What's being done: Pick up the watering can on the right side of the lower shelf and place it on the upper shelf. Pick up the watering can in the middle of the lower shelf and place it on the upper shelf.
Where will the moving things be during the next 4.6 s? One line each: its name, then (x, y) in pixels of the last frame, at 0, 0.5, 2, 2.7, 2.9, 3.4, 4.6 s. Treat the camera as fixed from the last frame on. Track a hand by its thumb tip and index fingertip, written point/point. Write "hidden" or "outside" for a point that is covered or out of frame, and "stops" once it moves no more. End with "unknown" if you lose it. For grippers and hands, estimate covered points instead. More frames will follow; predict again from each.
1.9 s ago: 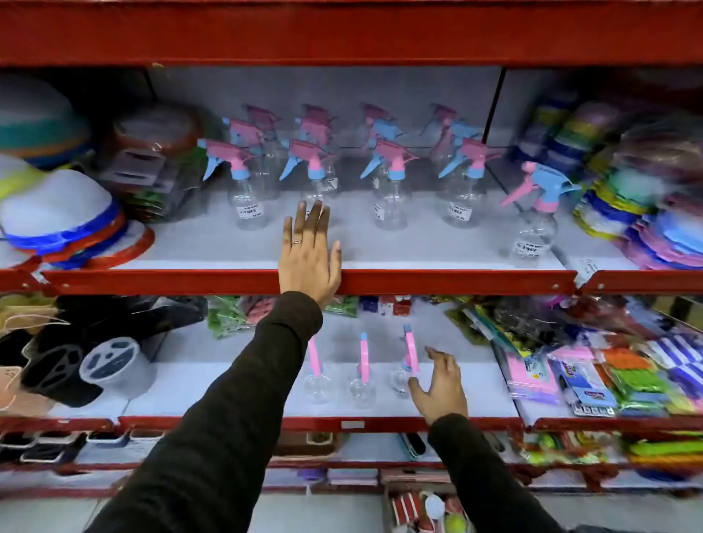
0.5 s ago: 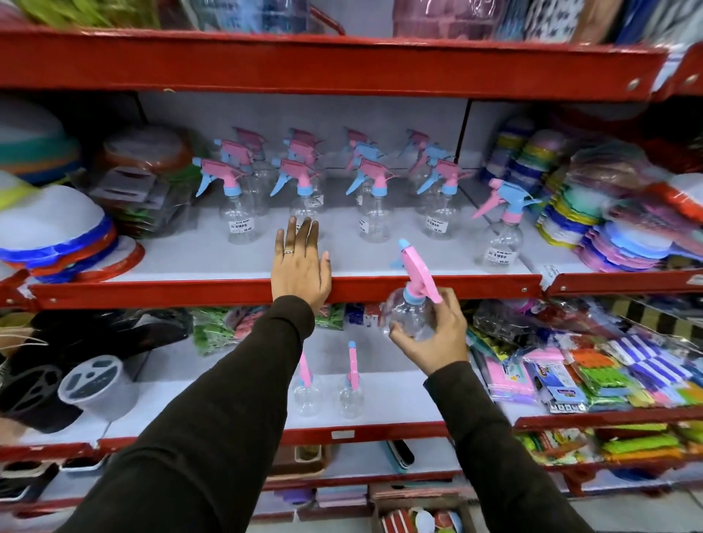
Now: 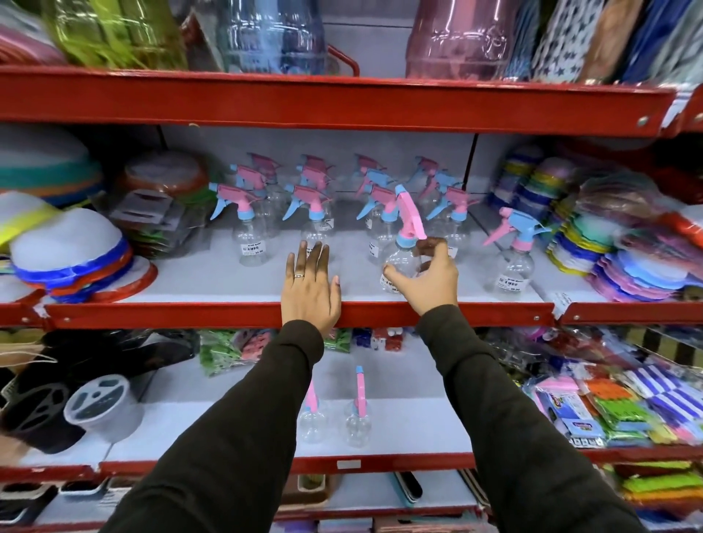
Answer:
clear spray bottle with pink head: (403, 251) (393, 241) (380, 169) stops
clear spray bottle with pink head: (359, 413) (359, 413) (359, 413) (359, 413) (293, 338) (262, 314) (207, 253)
left hand: (333, 278)/(322, 249) (332, 266)/(320, 236) (346, 248)/(333, 213) (225, 210)/(213, 180) (218, 223)/(207, 192) (231, 240)/(222, 216) (235, 283)/(229, 256)
right hand: (386, 266)/(414, 248) (374, 257)/(407, 237) (386, 249)/(402, 238) (361, 343)/(376, 329) (345, 372)/(362, 358) (331, 360)/(354, 342) (300, 275)/(333, 258)

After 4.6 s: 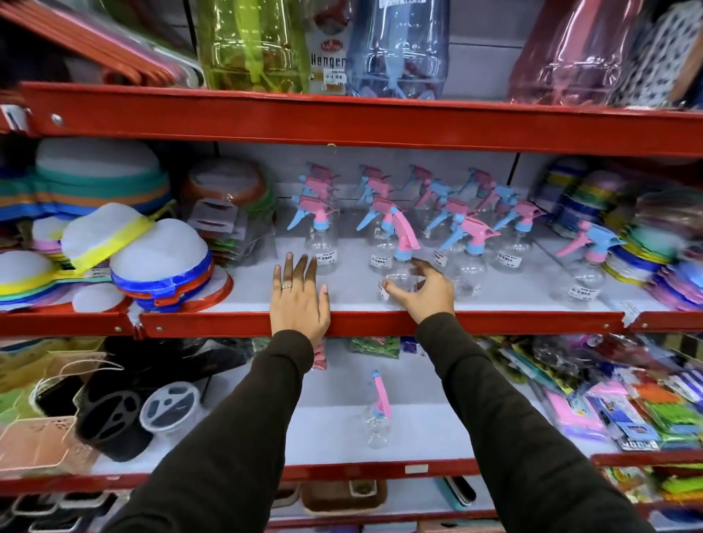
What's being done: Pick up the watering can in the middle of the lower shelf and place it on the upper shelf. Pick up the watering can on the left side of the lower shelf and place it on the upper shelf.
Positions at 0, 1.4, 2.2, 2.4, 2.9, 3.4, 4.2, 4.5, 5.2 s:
clear spray bottle with pink head: (402, 264) (381, 223) (333, 219) stops
clear spray bottle with pink head: (378, 413) (378, 413) (378, 413) (378, 413) (373, 351) (336, 327) (297, 287) (298, 271) (290, 234)
left hand: (322, 288)/(310, 262) (308, 256)/(296, 232) (282, 218)/(267, 201) (270, 217)/(254, 196) (268, 227)/(252, 201) (269, 243)/(255, 224) (277, 314)/(265, 295) (277, 298)/(266, 278) (261, 268)/(249, 247)
right hand: (384, 281)/(408, 264) (370, 253)/(394, 228) (379, 277)/(384, 270) (374, 330)/(386, 310) (364, 376)/(387, 359) (334, 360)/(359, 340) (312, 309)/(338, 282) (305, 293)/(334, 276) (292, 266)/(317, 236)

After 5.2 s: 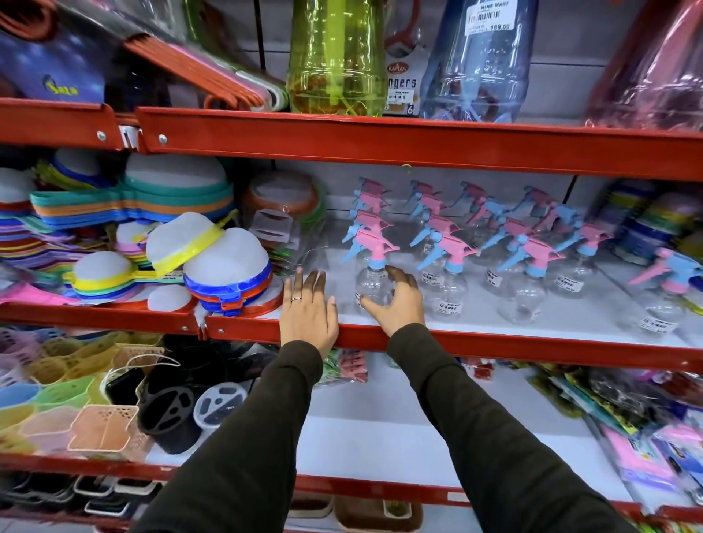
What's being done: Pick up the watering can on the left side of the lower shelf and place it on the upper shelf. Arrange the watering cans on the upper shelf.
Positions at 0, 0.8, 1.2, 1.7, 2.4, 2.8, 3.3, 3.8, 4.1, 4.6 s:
clear spray bottle with pink head: (528, 281) (528, 281) (528, 281) (528, 281) (528, 281) (528, 281) (515, 278) (662, 292) outside outside
clear spray bottle with pink head: (450, 279) (450, 279) (450, 279) (450, 279) (466, 286) (677, 294) stops
left hand: (331, 298)/(319, 277) (353, 275)/(352, 280) (353, 274)/(353, 284) (357, 285)/(357, 267) (412, 289)/(404, 292) (434, 276)/(421, 261) (464, 290)/(444, 283) (517, 291)/(494, 283) (521, 292)/(503, 274) (591, 289)/(566, 280)
right hand: (360, 299)/(385, 271) (375, 295)/(389, 275) (376, 300)/(388, 271) (412, 287)/(423, 261) (429, 307)/(438, 284) (471, 288)/(484, 260) (487, 291)/(495, 273) (535, 300)/(533, 277) (577, 297)/(577, 274) (618, 301)/(626, 285)

